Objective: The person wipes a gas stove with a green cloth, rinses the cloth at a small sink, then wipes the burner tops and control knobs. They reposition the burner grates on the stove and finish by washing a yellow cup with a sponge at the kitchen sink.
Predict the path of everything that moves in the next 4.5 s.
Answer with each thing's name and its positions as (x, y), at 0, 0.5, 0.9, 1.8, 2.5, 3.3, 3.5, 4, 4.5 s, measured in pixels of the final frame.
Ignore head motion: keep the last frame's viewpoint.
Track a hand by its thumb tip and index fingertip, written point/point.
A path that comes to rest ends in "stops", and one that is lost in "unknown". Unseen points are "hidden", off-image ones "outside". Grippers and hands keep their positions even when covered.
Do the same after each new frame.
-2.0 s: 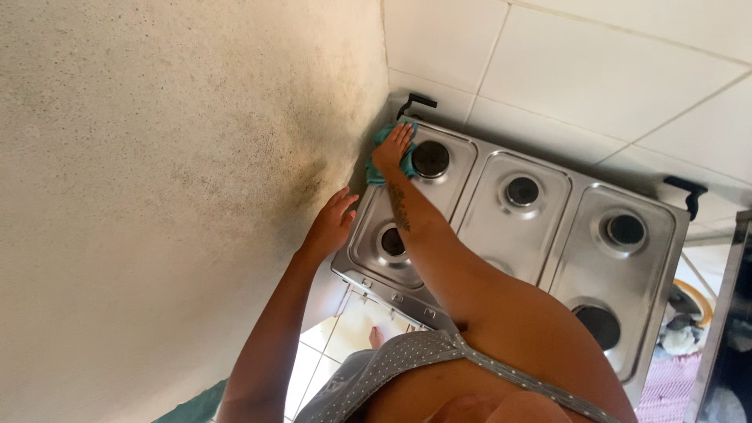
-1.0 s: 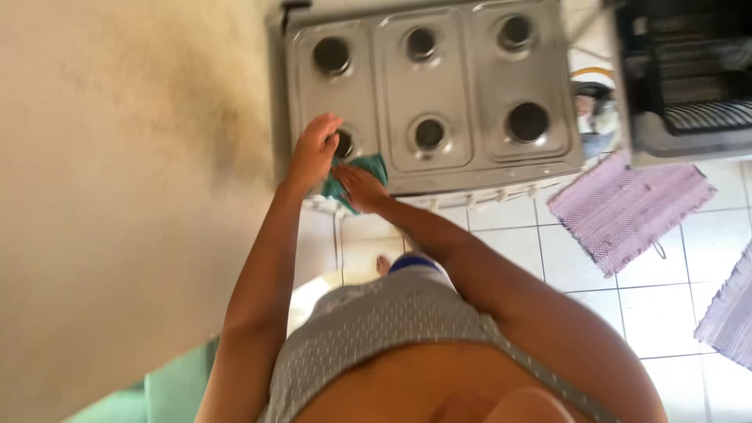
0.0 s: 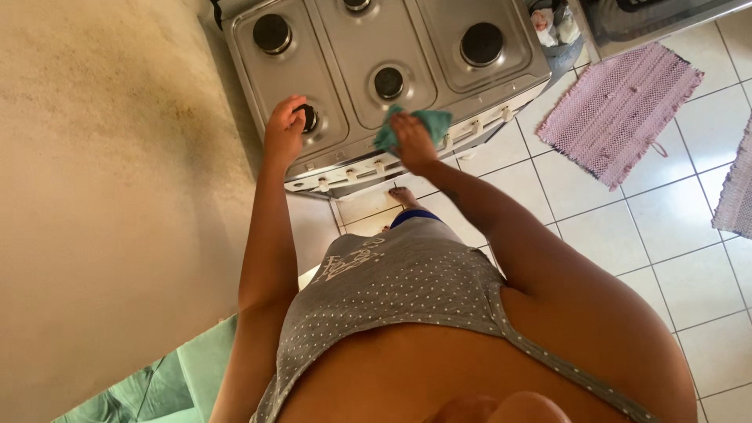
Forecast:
green cloth: (412, 129) (372, 144) (469, 107) (516, 57) (520, 41) outside outside (421, 23) (420, 17)
left hand: (303, 112)/(304, 99) (318, 120)/(317, 107) (390, 97)/(390, 81) (411, 143)/(410, 122) (407, 106)/(404, 88) (400, 50)/(391, 37) (400, 49)/(391, 38) (380, 56)/(370, 46) (360, 92)/(349, 82)
right hand: (392, 148)/(394, 119) (373, 163)/(348, 144) (467, 126)/(449, 98) (522, 60)/(519, 33) (528, 42)/(519, 22) outside outside (408, 5)/outside (396, 12)/outside

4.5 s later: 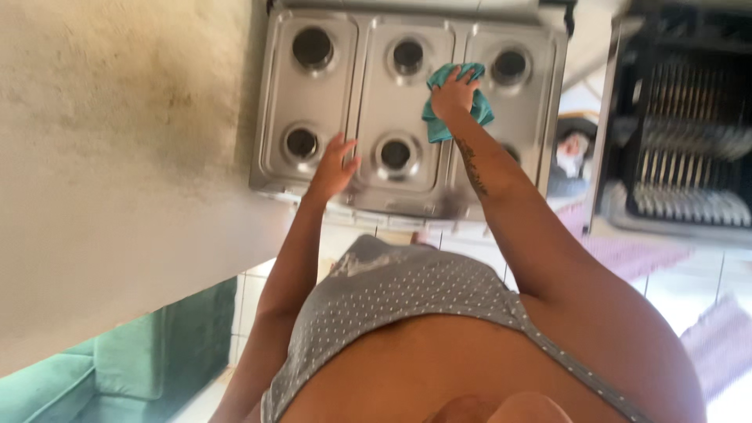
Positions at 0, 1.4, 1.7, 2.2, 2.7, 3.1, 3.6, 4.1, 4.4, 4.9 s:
green cloth: (456, 103) (314, 193) (417, 213) (523, 244) (445, 236) (367, 235) (293, 221) (335, 231) (325, 224) (322, 208)
left hand: (358, 158)/(354, 141) (272, 215)/(275, 196) (326, 215)/(332, 196) (379, 214)/(386, 198) (344, 215)/(351, 198) (319, 209)/(337, 190) (311, 212)/(338, 192) (307, 209)/(338, 193) (311, 209)/(339, 192) (299, 201)/(338, 194)
right hand: (436, 88)/(457, 69) (297, 194)/(293, 184) (404, 221)/(402, 199) (534, 239)/(555, 235) (459, 232)/(460, 229) (382, 229)/(387, 227) (311, 210)/(315, 209) (357, 225)/(359, 223) (346, 217)/(350, 212) (339, 204)/(337, 202)

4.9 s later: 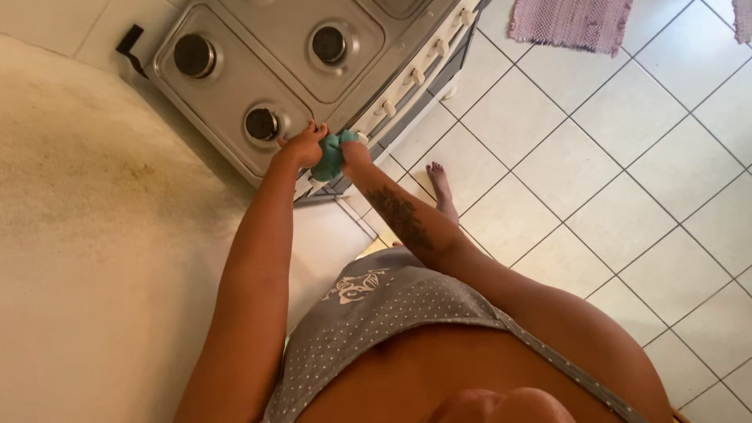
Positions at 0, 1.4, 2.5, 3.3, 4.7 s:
green cloth: (331, 156) (384, 101) (422, 73) (445, 9) (433, 77)
right hand: (339, 139)/(336, 139) (394, 80)/(390, 73) (429, 47)/(428, 45) outside (436, 84)/(434, 55)

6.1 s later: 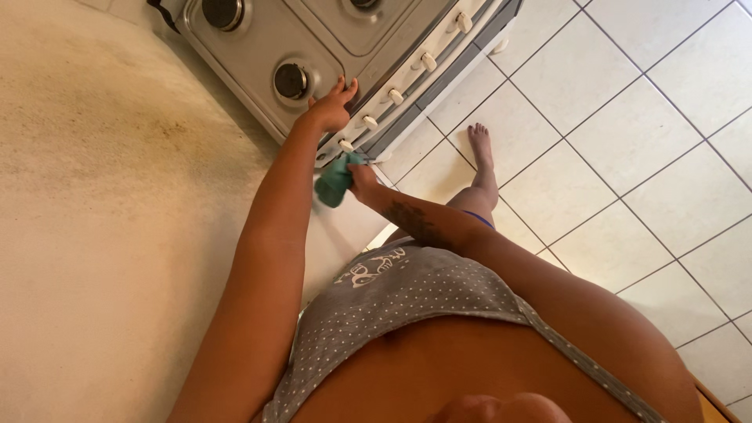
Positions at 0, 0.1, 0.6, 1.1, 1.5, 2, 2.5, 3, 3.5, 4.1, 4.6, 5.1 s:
green cloth: (337, 180) (349, 168) (338, 157) (380, 158) (358, 153) (360, 150) (362, 158) (383, 135) (368, 131) (368, 130) (410, 129) (398, 105)
right hand: (346, 157)/(344, 159) (361, 149)/(355, 151) (339, 131)/(334, 136) (379, 147)/(378, 144) (353, 143)/(368, 141) (358, 142)/(367, 140) (357, 146)/(369, 146) (399, 120)/(391, 122) (384, 112)/(380, 121) (367, 130)/(379, 121) (411, 123)/(417, 114) (405, 106)/(407, 89)

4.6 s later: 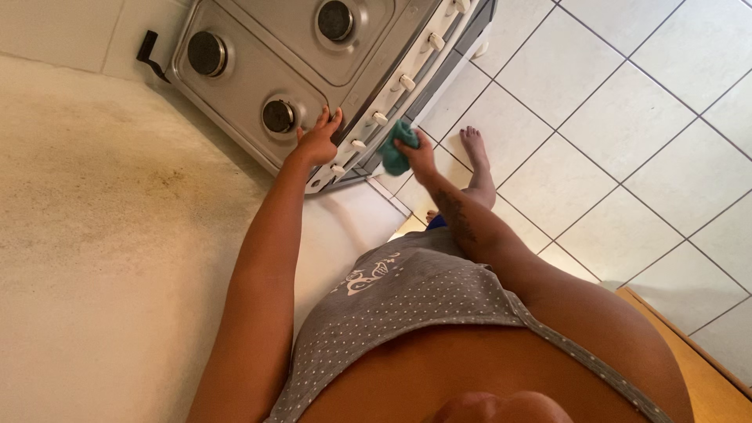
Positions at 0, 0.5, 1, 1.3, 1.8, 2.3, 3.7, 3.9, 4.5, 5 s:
green cloth: (397, 148) (383, 127) (416, 97) (409, 98) (412, 94) (412, 94) (449, 92) (446, 66) (438, 54) (438, 55)
right hand: (397, 143)/(402, 133) (389, 127)/(389, 111) (415, 91)/(422, 78) (410, 85)/(413, 77) (408, 85)/(411, 77) (408, 87)/(412, 76) (453, 78)/(454, 73) (444, 55)/(446, 41) (438, 37)/(439, 35) (439, 38)/(439, 35)

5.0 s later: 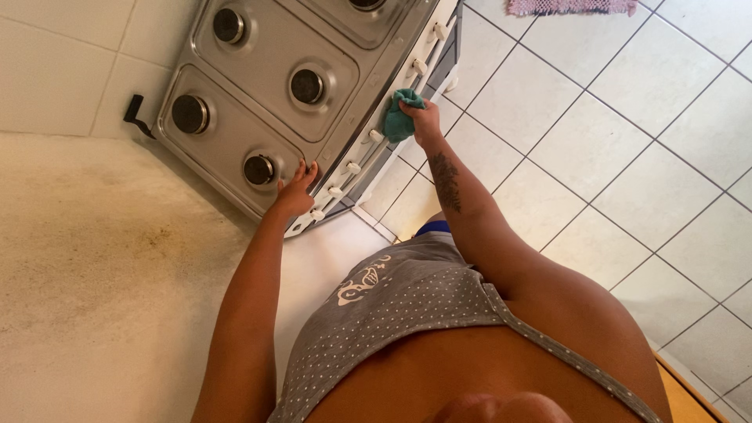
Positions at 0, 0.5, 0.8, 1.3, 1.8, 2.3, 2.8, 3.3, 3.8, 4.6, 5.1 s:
green cloth: (401, 114) (399, 115) (401, 115) (409, 113) (418, 86) (418, 80) (421, 85) (448, 54) (439, 51) (438, 59) (422, 156)
right hand: (400, 101)/(400, 96) (397, 102)/(401, 99) (400, 100)/(401, 96) (418, 95)/(413, 97) (423, 64)/(420, 66) (422, 59)/(421, 62) (426, 58)/(423, 61) (471, 32)/(456, 33) (447, 23)/(443, 26) (454, 28)/(444, 32) (420, 142)/(423, 136)

